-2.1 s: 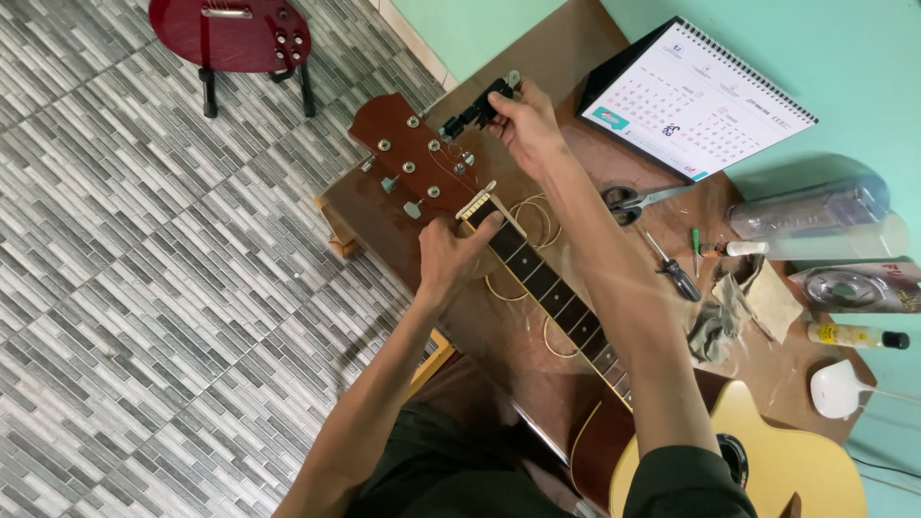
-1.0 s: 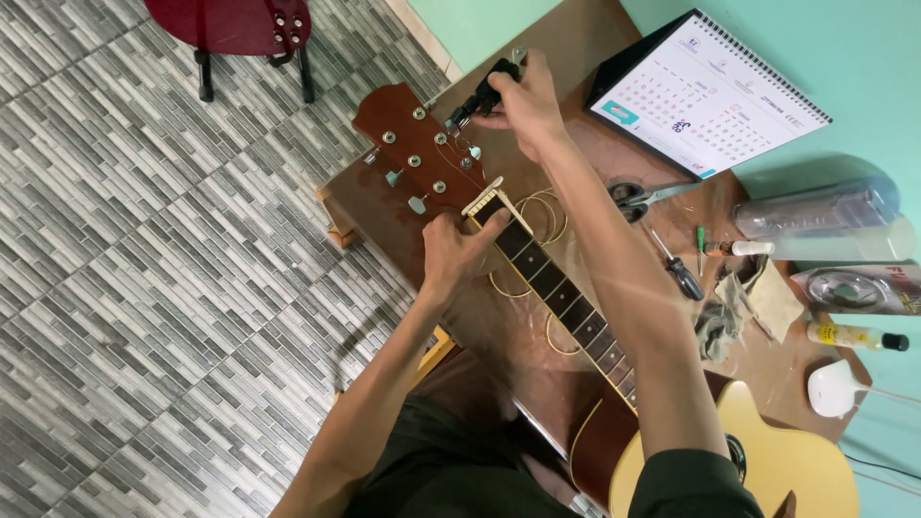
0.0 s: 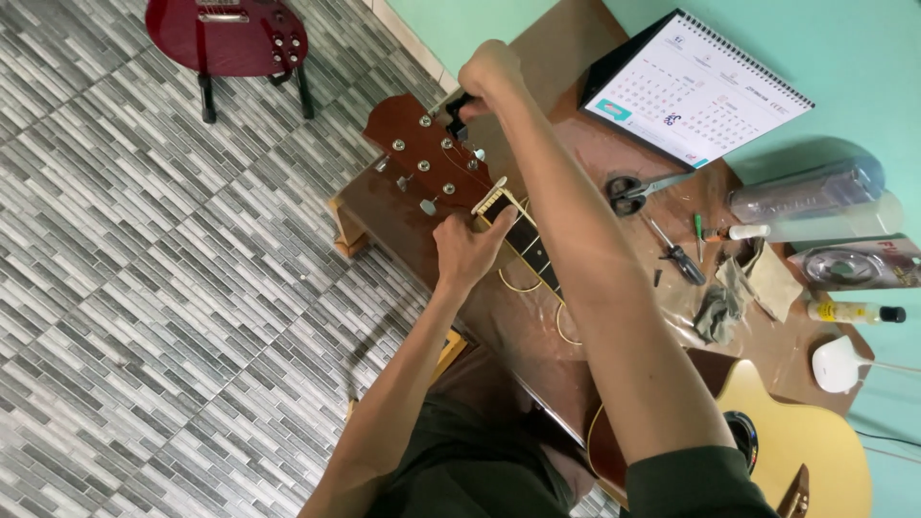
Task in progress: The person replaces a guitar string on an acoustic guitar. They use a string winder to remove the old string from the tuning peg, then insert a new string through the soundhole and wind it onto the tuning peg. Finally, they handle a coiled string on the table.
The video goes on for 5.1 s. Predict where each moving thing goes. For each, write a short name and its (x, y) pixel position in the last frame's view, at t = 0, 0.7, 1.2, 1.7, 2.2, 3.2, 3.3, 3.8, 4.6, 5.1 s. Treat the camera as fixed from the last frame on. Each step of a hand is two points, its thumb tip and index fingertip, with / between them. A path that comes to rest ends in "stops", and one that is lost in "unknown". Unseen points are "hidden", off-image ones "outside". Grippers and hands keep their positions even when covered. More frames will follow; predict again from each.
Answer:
black string winder: (459, 112) (461, 99) (472, 106) (478, 118) (480, 123) (473, 122) (463, 99) (460, 104) (488, 128) (483, 100)
acoustic guitar: (633, 396) (630, 362) (636, 362) stops
right hand: (475, 82)/(498, 66) (462, 85)/(471, 81) (470, 91)/(476, 86) (477, 102)/(486, 95) (478, 110)/(488, 113) (471, 106)/(476, 104) (468, 83)/(473, 81) (465, 85)/(466, 83) (484, 116)/(495, 113) (487, 81)/(495, 82)

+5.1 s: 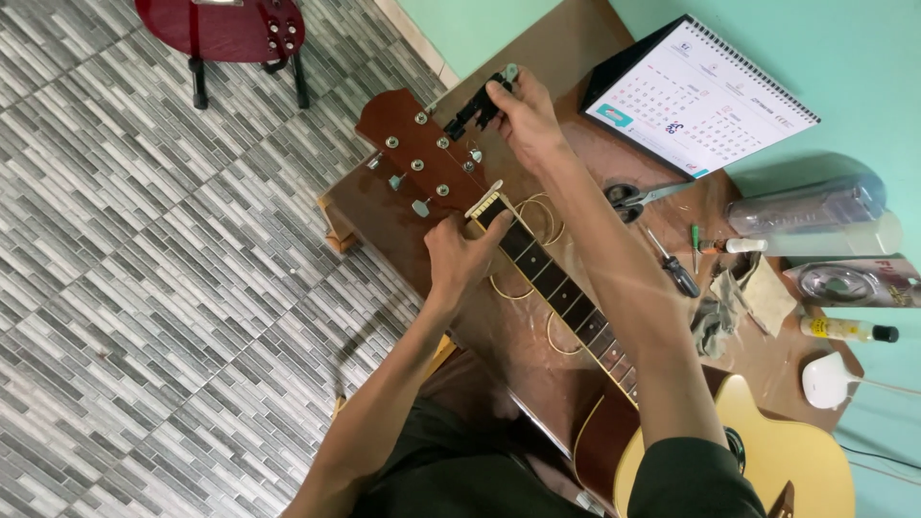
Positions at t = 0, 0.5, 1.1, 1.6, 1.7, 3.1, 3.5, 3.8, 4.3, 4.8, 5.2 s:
black string winder: (479, 105) (464, 115) (584, 156) (602, 254) (602, 254) hidden (582, 209) (510, 103) (478, 99) (473, 124) (472, 133)
acoustic guitar: (630, 384) (617, 391) (633, 398) (637, 402) (640, 402) (640, 391) (637, 389) (624, 384) stops
roll of masking tape: hidden (511, 230) (511, 230) (522, 228) (525, 232) (492, 227) stops
left hand: (508, 214)/(466, 245) (465, 197)/(470, 200) (465, 186)/(460, 209) (471, 189)/(466, 209) (477, 187)/(474, 201) (420, 171)/(358, 192) (464, 143)/(374, 161) (444, 147)/(398, 161) stops
right hand: (485, 85)/(493, 86) (471, 93)/(474, 89) (576, 138)/(574, 121) (520, 237)/(510, 210) (525, 240)/(512, 214) (515, 282)/(535, 243) (569, 163)/(561, 179) (529, 52)/(507, 75) (488, 49)/(490, 81) (482, 100)/(490, 105) (472, 116)/(480, 127)

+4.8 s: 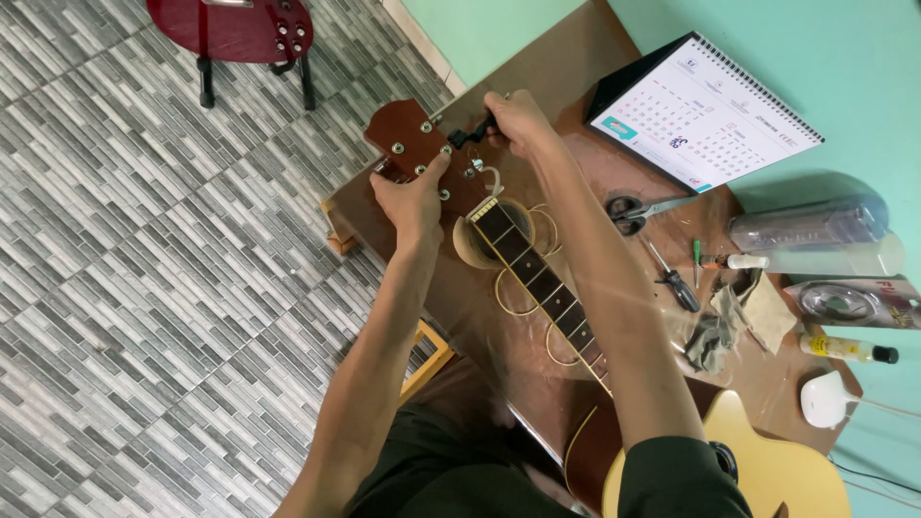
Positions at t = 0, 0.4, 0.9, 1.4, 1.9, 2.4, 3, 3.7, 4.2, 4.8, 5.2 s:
black string winder: (478, 129) (477, 138) (483, 120) (483, 118) (480, 115) (480, 107) (479, 128) (637, 174) outside outside outside
acoustic guitar: (622, 396) (620, 395) (624, 398) (623, 399) (622, 398) (623, 396) (621, 394) (633, 411) stops
left hand: (443, 152)/(402, 159) (443, 151)/(403, 160) (445, 152)/(402, 159) (451, 160)/(406, 162) (454, 161)/(406, 162) (456, 159)/(410, 161) (454, 162)/(409, 163) (426, 198)/(411, 188) (601, 372)/(603, 329) (647, 424)/(662, 402) outside/(734, 506)
right hand: (488, 105)/(496, 111) (477, 121)/(485, 132) (488, 94)/(489, 106) (490, 93)/(490, 106) (492, 94)/(487, 107) (492, 84)/(492, 91) (487, 103)/(493, 116) (665, 185)/(673, 191) outside/(672, 516) outside outside

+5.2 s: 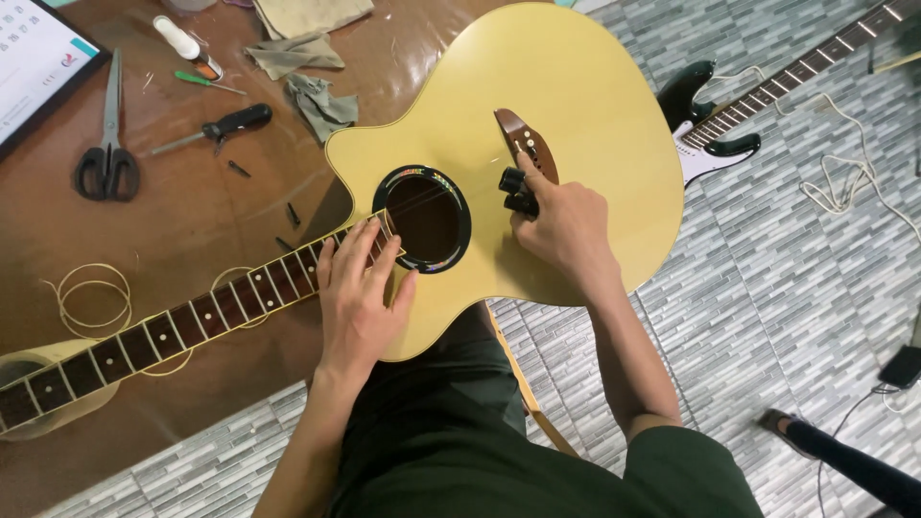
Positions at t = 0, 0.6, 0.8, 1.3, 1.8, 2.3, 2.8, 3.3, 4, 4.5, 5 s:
black string winder: (518, 194) (472, 221) (339, 247) outside outside outside outside outside (183, 203) (213, 215) (213, 215)
acoustic guitar: (345, 252) (345, 252) (345, 252) (321, 255) (321, 253) (323, 254) (316, 259) (324, 260) (361, 239) stops
coiled guitar string: (161, 350) (161, 350) (161, 350) (161, 350) (161, 350) (161, 350) (161, 350) (161, 350) (161, 350) (161, 350) (186, 349)
coiled guitar string: (239, 296) (239, 296) (239, 296) (239, 296) (239, 296) (239, 296) (239, 296) (239, 296) (239, 296) (239, 296) (273, 289)
left hand: (413, 268)/(395, 238) (344, 292)/(318, 269) (162, 377)/(132, 386) outside outside/(21, 417) outside/(35, 408) outside/(34, 414) outside/(17, 405) (111, 368)/(4, 402) (191, 370)/(174, 373) (246, 321)/(204, 312)
right hand: (519, 218)/(518, 155) (462, 246)/(459, 189) (316, 275)/(301, 225) outside outside outside outside outside (204, 220)/(177, 193) (346, 381)/(334, 364) (282, 357)/(273, 318)

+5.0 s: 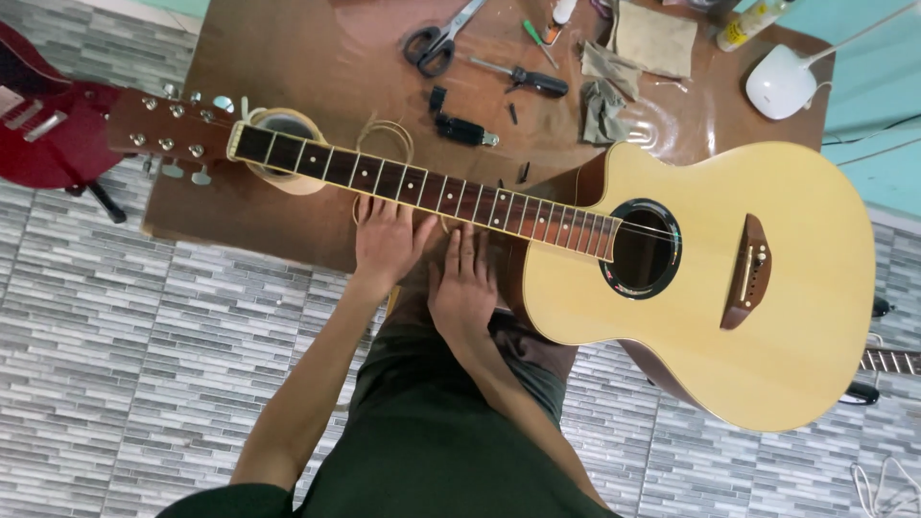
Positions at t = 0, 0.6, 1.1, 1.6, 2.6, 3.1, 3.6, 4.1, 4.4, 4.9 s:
coiled guitar string: (377, 206) (375, 226) (374, 244) stops
coiled guitar string: (386, 145) (386, 145) (386, 145) (386, 145) (386, 145) (386, 145) (386, 145) (386, 145) (386, 145) (412, 194)
coiled guitar string: (383, 154) (411, 196) (406, 197) (401, 197) (392, 314) (468, 380) (465, 360) (351, 318) (300, 299) (267, 308)
left hand: (431, 219)/(409, 190) (386, 246)/(385, 229) (419, 217)/(413, 208) (400, 213)/(397, 211) (329, 320)/(340, 311) (388, 395)/(414, 374) (424, 399)/(425, 373) (296, 329)/(305, 326) (297, 318)/(309, 318) (268, 321)/(280, 316)
right hand: (431, 266)/(455, 233) (420, 211)/(429, 223) (446, 242)/(449, 231) (417, 235)/(423, 220) (432, 323)/(416, 295) (496, 353)/(489, 340) (494, 338)/(489, 325) (422, 290)/(423, 279) (457, 246)/(460, 240) (416, 223)/(412, 217)

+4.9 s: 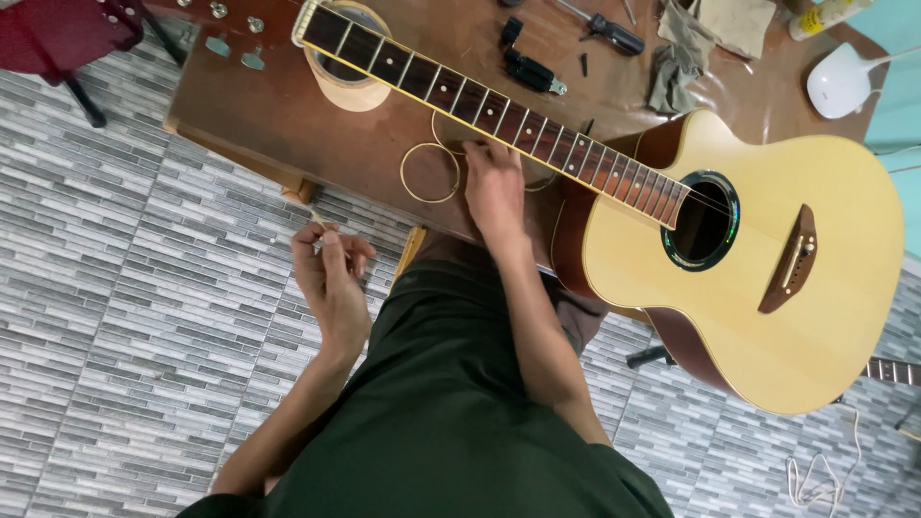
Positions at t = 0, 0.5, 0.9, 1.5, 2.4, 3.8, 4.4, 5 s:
coiled guitar string: (460, 129) (458, 189) (479, 299) (467, 309) (493, 304) (445, 287) (468, 101) (468, 101)
coiled guitar string: (318, 220) (348, 213) (458, 266) (454, 277) (486, 270) hidden hidden hidden
left hand: (327, 232)/(339, 229) (385, 224)/(368, 211) (453, 287)/(445, 268) (451, 293)/(450, 272) (442, 275)/(469, 270) (426, 257)/(437, 262) (379, 296)/(378, 287) (406, 283)/(403, 301)
right hand: (471, 158)/(469, 150) (488, 216)/(488, 212) (530, 281)/(524, 279) (510, 297)/(503, 286) (542, 294)/(539, 286) (463, 283)/(449, 281) (468, 180)/(465, 161) (261, 186)/(270, 155)

